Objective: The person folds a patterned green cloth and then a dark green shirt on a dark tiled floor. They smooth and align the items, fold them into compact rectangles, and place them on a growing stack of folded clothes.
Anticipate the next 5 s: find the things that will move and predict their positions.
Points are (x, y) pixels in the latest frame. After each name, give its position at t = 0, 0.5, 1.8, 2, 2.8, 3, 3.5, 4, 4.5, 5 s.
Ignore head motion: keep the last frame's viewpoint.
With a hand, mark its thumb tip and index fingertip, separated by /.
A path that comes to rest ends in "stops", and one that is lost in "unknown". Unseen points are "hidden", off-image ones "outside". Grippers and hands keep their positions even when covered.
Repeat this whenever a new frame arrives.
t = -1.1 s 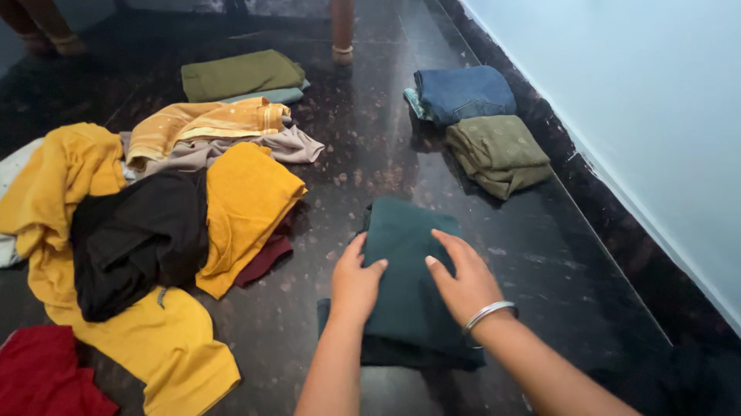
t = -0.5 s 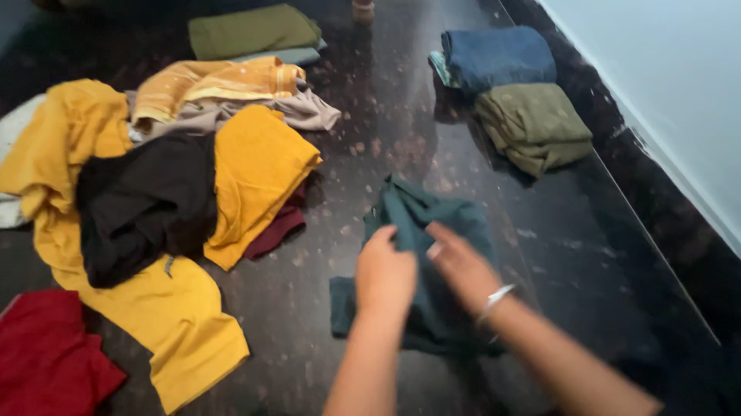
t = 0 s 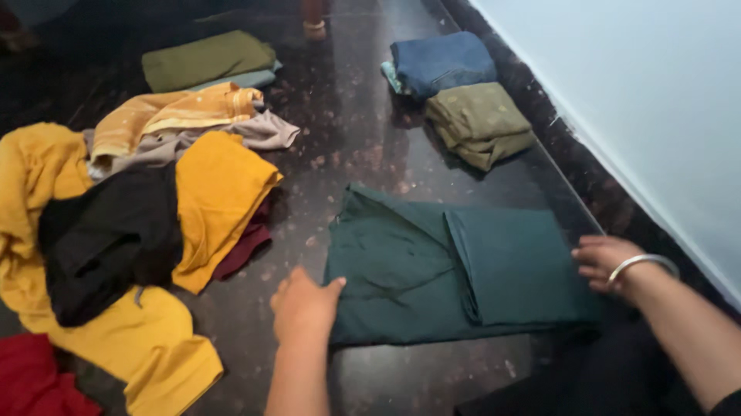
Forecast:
dark green shirt: (457, 272) (443, 284) (436, 281) (432, 278) (426, 278) (435, 282) (437, 279) (446, 277) (435, 279) (439, 271)
left hand: (343, 283)/(302, 275) (332, 275)/(315, 261) (345, 277)/(330, 236) (349, 252)/(357, 245) (336, 232)/(339, 227) (335, 243)/(324, 224) (333, 287)/(341, 282) (330, 262)/(324, 259) (370, 254)/(363, 234) (429, 266)/(421, 245)
right hand: (566, 255)/(569, 244) (429, 274)/(434, 233) (417, 275)/(424, 243) (417, 274)/(424, 243) (390, 266)/(392, 223) (357, 240)/(357, 226) (358, 274)/(348, 265) (369, 247)/(365, 237) (454, 261)/(457, 231) (441, 270)/(452, 237)

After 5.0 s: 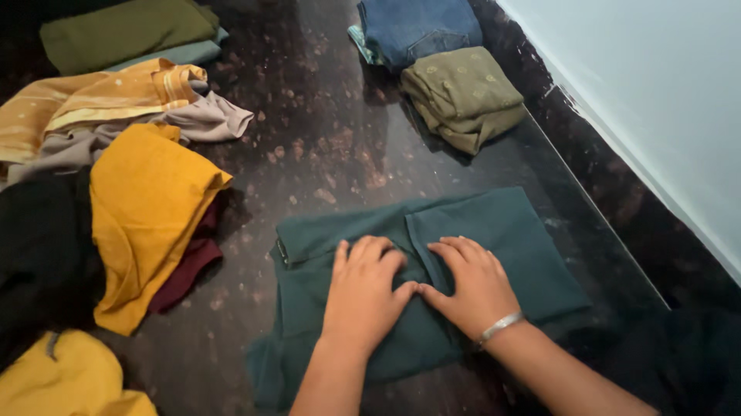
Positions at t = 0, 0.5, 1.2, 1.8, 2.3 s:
dark green shirt: (423, 289) (414, 281) (407, 260) (411, 283) (413, 292)
left hand: (411, 286)/(399, 261) (392, 254)/(385, 250) (394, 223)/(386, 218) (396, 251)/(385, 243) (371, 249)/(369, 237)
right hand: (425, 285)/(436, 244) (448, 249)/(455, 233) (445, 235)/(450, 222) (450, 242)/(452, 228) (403, 273)/(411, 271)

